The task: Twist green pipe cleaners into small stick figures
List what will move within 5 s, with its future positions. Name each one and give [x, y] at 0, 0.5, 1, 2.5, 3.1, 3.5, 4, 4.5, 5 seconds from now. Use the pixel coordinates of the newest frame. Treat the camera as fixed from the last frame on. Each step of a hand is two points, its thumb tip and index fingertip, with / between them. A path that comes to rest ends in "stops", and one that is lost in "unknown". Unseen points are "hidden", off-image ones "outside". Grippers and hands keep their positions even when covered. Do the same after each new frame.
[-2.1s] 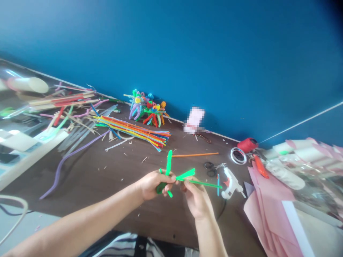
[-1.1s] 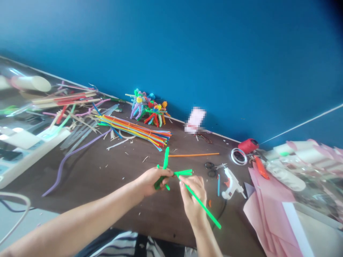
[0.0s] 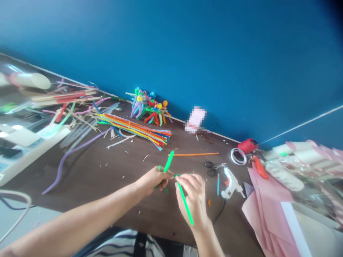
green pipe cleaner stick figure: [169, 175] [170, 180] [181, 170] [176, 170] [175, 168] [175, 166] [172, 178] [175, 167] [174, 172]
left hand: [173, 175]/[172, 180] [177, 181]/[177, 185] [175, 164]/[176, 162] [182, 173]/[182, 174] [179, 165]/[180, 167] [181, 160]/[181, 161] [177, 183]/[177, 184] [181, 162]/[181, 163] [181, 170]/[182, 171]
right hand: [181, 185]/[175, 178] [186, 179]/[184, 178] [193, 166]/[192, 168] [184, 169]/[187, 171] [185, 166]/[181, 164] [186, 162]/[183, 161] [182, 172]/[182, 170] [184, 166]/[181, 163] [186, 162]/[186, 166]

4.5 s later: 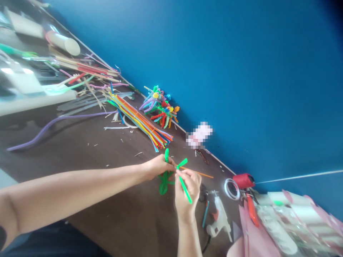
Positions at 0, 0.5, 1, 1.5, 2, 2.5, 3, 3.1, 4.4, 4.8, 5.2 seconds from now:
green pipe cleaner stick figure: [168, 174] [166, 180] [161, 182] [167, 177] [168, 177] [171, 178] [172, 181] [171, 181] [169, 179] [161, 194] [168, 189]
left hand: [177, 171]/[176, 172] [175, 179]/[176, 181] [168, 183]/[169, 185] [178, 170]/[176, 170] [180, 168]/[179, 172] [182, 174]/[179, 178] [181, 170]/[181, 175] [182, 172]/[178, 174] [180, 173]/[176, 174] [174, 199]/[171, 202] [180, 187]/[176, 186]
right hand: [179, 176]/[177, 172] [183, 173]/[180, 178] [177, 178]/[176, 179] [186, 171]/[183, 174] [185, 171]/[182, 177] [184, 173]/[182, 174] [187, 174]/[184, 174] [185, 174]/[183, 174] [188, 173]/[184, 177] [179, 188]/[180, 189] [181, 182]/[180, 182]

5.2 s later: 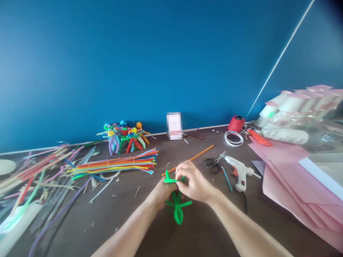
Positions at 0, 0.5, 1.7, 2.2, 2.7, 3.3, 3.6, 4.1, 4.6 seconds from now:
green pipe cleaner stick figure: [176, 198] [173, 192] [173, 189] [172, 209] [174, 198] [173, 190] [171, 205] [173, 200] [170, 201]
left hand: [184, 186]/[183, 187] [176, 179]/[176, 181] [174, 176]/[175, 178] [183, 201]/[184, 203] [178, 180]/[178, 181] [173, 172]/[174, 175] [180, 189]/[180, 193] [180, 181]/[179, 183] [177, 183]/[179, 186]
right hand: [181, 181]/[178, 184] [180, 170]/[179, 175] [180, 167]/[179, 171] [179, 181]/[183, 182] [181, 171]/[180, 173] [182, 171]/[181, 172] [180, 179]/[179, 179] [180, 177]/[177, 178] [180, 174]/[180, 175]

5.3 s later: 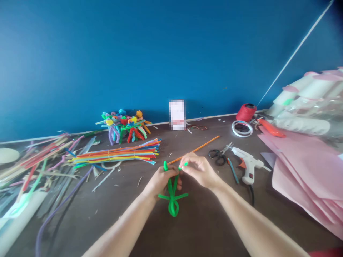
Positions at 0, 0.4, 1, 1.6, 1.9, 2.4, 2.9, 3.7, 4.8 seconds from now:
green pipe cleaner stick figure: [172, 191] [172, 188] [168, 196] [167, 190] [164, 197] [167, 190] [166, 190] [166, 189] [163, 192]
left hand: [179, 171]/[180, 173] [177, 169]/[179, 171] [181, 181]/[182, 184] [175, 171]/[178, 174] [180, 185]/[181, 189] [177, 170]/[178, 171] [177, 168]/[179, 173] [177, 167]/[177, 170] [178, 175]/[178, 179]
right hand: [182, 166]/[183, 171] [185, 162]/[185, 165] [182, 173]/[179, 176] [182, 165]/[182, 167] [183, 174]/[182, 173] [183, 168]/[179, 169] [183, 168]/[183, 169] [181, 167]/[181, 170] [181, 172]/[180, 174]

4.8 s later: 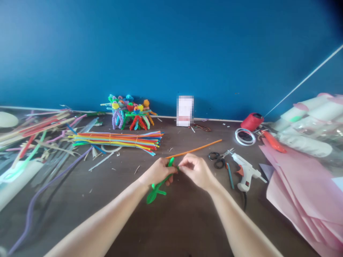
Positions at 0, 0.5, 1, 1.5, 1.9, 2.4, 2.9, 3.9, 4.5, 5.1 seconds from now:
green pipe cleaner stick figure: [160, 183] [164, 183] [161, 180] [163, 177] [157, 181] [155, 182] [160, 180] [155, 181] stops
left hand: [177, 170]/[176, 174] [177, 163]/[179, 168] [178, 168]/[178, 174] [178, 167]/[176, 173] [176, 170]/[177, 175] [175, 170]/[177, 177] [176, 165]/[176, 170] [175, 170]/[175, 176] stops
right hand: [181, 167]/[180, 170] [182, 161]/[183, 163] [181, 166]/[182, 166] [181, 162]/[181, 165] [179, 168]/[180, 167] [179, 169]/[179, 170] [181, 162]/[180, 162] [178, 169]/[179, 174] [178, 166]/[180, 171] [179, 169]/[178, 172]

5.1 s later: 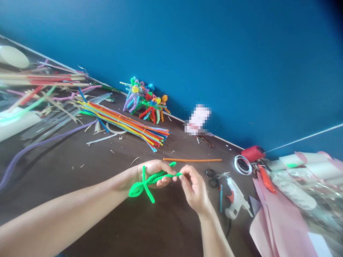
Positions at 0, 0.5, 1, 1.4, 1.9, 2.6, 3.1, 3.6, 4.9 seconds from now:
green pipe cleaner stick figure: [152, 179] [153, 180] [153, 182] [157, 181] [157, 180] [145, 192] [139, 198] [144, 191] [160, 138]
bundle of multicolored pipe cleaners: [124, 123] [124, 123] [124, 123] [124, 123] [124, 123] [124, 123] [132, 114] [135, 120] [133, 117]
left hand: [176, 173]/[175, 180] [177, 170]/[176, 178] [177, 171]/[177, 180] [176, 158]/[180, 178] [173, 167]/[179, 168] [159, 186]/[170, 192] [150, 205]/[161, 211] [157, 192]/[168, 197] [163, 122]/[165, 124]
right hand: [182, 176]/[179, 179] [183, 174]/[180, 171] [181, 174]/[179, 177] [183, 173]/[183, 176] [189, 168]/[184, 167] [156, 138]/[158, 131] [155, 127]/[148, 124] [158, 124]/[157, 125] [159, 138]/[162, 136]

